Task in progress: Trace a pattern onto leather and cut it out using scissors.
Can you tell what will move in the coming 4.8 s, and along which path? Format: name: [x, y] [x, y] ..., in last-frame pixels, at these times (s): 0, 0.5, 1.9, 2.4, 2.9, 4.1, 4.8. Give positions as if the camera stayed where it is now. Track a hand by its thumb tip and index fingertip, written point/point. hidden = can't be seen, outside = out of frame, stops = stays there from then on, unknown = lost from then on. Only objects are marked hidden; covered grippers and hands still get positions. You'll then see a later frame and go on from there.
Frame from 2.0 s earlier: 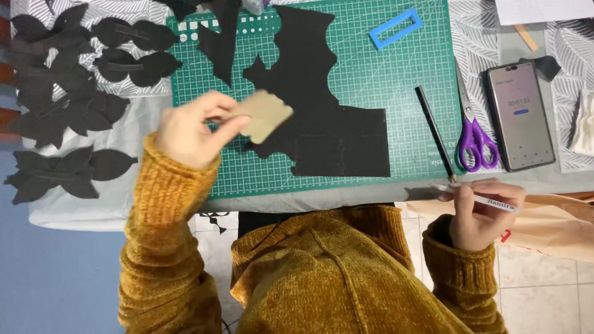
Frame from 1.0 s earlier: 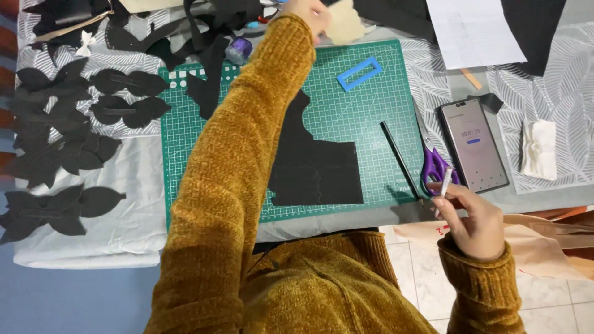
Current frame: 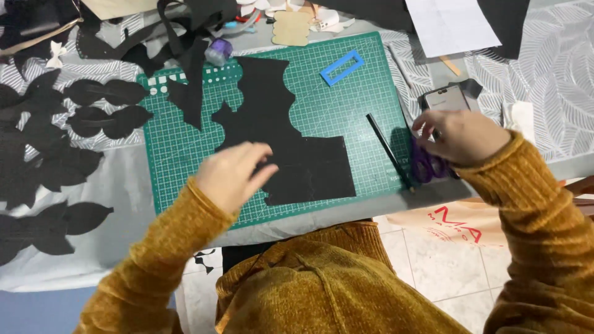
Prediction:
purple-handled scissors: [420, 148] [420, 132] [343, 283] [334, 277] stops
large jagged black leather sheet: [276, 135] [282, 155] [253, 209] [248, 203] [245, 203] [239, 209] [242, 209]
left hand: [271, 165]/[268, 151] [347, 225]/[338, 174] [301, 255]/[303, 250] [302, 252]/[303, 252] [301, 254]/[302, 263] [295, 250]/[289, 279] [294, 247]/[293, 266]
right hand: [423, 139]/[417, 126] [425, 151]/[434, 123] [344, 322]/[350, 307] [334, 315]/[338, 303] [332, 312]/[338, 303] [331, 313]/[339, 302] [333, 314]/[343, 304]

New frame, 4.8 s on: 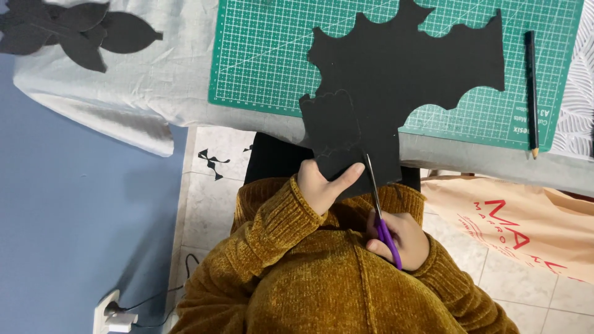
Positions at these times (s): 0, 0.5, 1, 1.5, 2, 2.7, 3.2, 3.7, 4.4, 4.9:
large jagged black leather sheet: [392, 78] [393, 80] [392, 88] [392, 91] [392, 97] [392, 102] [395, 107] [402, 118] [400, 120] [405, 128]
left hand: [364, 166]/[351, 185] [363, 172]/[360, 180] [361, 174]/[353, 179] [360, 177]/[353, 180] [356, 171]/[350, 157] [352, 162]/[348, 148] [357, 167]/[353, 156] [363, 160]/[352, 185] [364, 159]/[353, 168] [355, 168]/[354, 169]
right hand: [364, 246]/[374, 241] [367, 246]/[376, 238] [365, 246]/[376, 238] [365, 245]/[377, 240] [364, 245]/[375, 234] [362, 245]/[375, 239] [360, 240]/[373, 235] [361, 240]/[372, 231] [360, 239]/[378, 236] [355, 236]/[373, 231]

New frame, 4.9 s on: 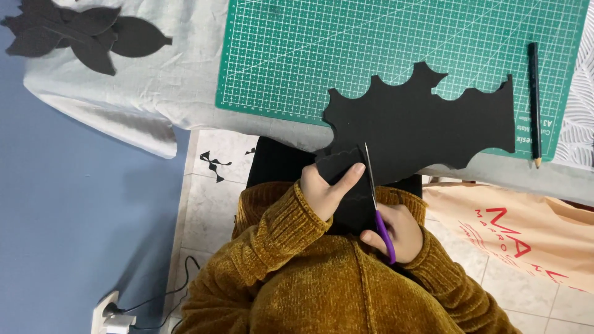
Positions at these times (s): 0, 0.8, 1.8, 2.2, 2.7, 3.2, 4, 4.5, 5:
purple-handled scissors: [376, 205] [376, 200] [396, 175] [403, 159] [427, 114] [498, 71] [457, 169] [447, 163] [447, 160]
large jagged black leather sheet: [408, 132] [413, 140] [411, 146] [416, 138] [436, 112] [473, 75] stops
black leather strip with traced pattern: hidden hidden [338, 168] [338, 155] [353, 110] [379, 99] [433, 143] [438, 154] [451, 160]
left hand: [359, 171]/[358, 172] [365, 163]/[361, 181] [353, 157]/[353, 152] [359, 144]/[358, 135] [367, 98]/[368, 88] [401, 88]/[397, 81] [443, 141]/[424, 136] [449, 155]/[432, 146] [482, 152]/[403, 181]
right hand: [357, 238]/[375, 234] [357, 232]/[374, 232] [411, 201]/[416, 217] [407, 197]/[415, 203] [437, 160]/[428, 162] [459, 129]/[460, 126] [419, 218]/[399, 168] [405, 217]/[399, 159] [404, 217]/[399, 165]

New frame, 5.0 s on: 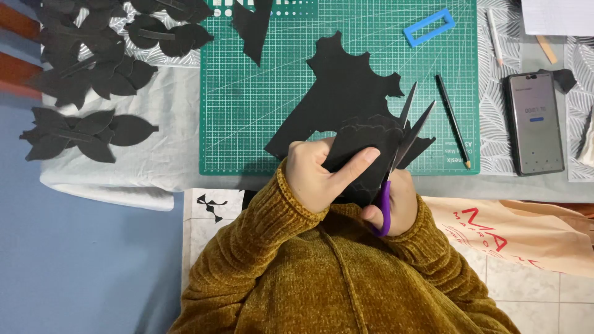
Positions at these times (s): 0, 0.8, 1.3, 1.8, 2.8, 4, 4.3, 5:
purple-handled scissors: [394, 162] [394, 170] [398, 159] [395, 155] [397, 164] [410, 178] [412, 177] [425, 187]
black leather strip with traced pattern: [366, 156] [362, 155] [351, 142] [346, 127] [340, 138] [334, 134] [338, 131] [341, 129]
left hand: [383, 145]/[339, 179] [366, 158]/[359, 156] [326, 198]/[335, 201] [378, 126]/[385, 118] [370, 138]/[372, 123] [387, 143]/[385, 125] [387, 148]/[384, 146] [395, 150]/[387, 123]
right hand: [369, 218]/[359, 175] [369, 226]/[374, 212] [370, 214]/[364, 198] [363, 211]/[362, 195] [373, 221]/[369, 202] [387, 233]/[393, 211] [401, 241]/[395, 206] [424, 250]/[431, 217]

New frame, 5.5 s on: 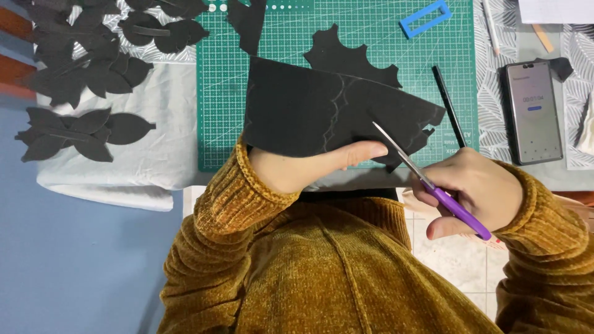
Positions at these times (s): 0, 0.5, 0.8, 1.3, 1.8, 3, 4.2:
purple-handled scissors: [423, 179] [420, 170] [417, 151] [421, 146] [419, 150] [421, 163] [436, 177]
black leather strip with traced pattern: [336, 111] [347, 123] [360, 142] [370, 158] [358, 156] [347, 126] [344, 107]
left hand: [381, 148]/[372, 104] [386, 133]/[380, 118] [389, 140]/[386, 123] [403, 179]/[410, 171] [388, 161]/[392, 134] [389, 133]/[384, 116] [380, 139]/[374, 97]
right hand: [426, 244]/[443, 209] [427, 231]/[412, 202] [401, 221]/[377, 127] [396, 222]/[370, 142] [393, 214]/[365, 148] [405, 231]/[391, 203] [439, 237]/[458, 207]

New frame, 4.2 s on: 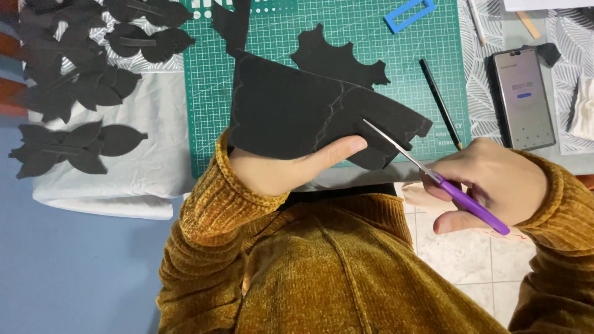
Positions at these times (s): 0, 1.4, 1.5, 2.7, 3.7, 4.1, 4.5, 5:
purple-handled scissors: [429, 173] [426, 135] [424, 134] [430, 130] [404, 137] [418, 147] [421, 140] [420, 142]
black leather strip with traced pattern: [325, 111] [378, 143] [374, 142] [391, 151] [390, 130] [396, 145] [401, 153] [400, 155]
left hand: [363, 139]/[353, 99] [382, 180]/[376, 126] [367, 174]/[370, 139] [379, 178]/[390, 136] [381, 114]/[374, 125] [395, 129]/[379, 122] [396, 140]/[383, 135] [394, 138]/[380, 135]
right hand: [435, 233]/[453, 202] [398, 206]/[368, 151] [399, 199]/[372, 147] [409, 199]/[387, 129] [378, 200]/[354, 177] [403, 223]/[375, 149] [409, 223]/[377, 177] [401, 220]/[383, 187]

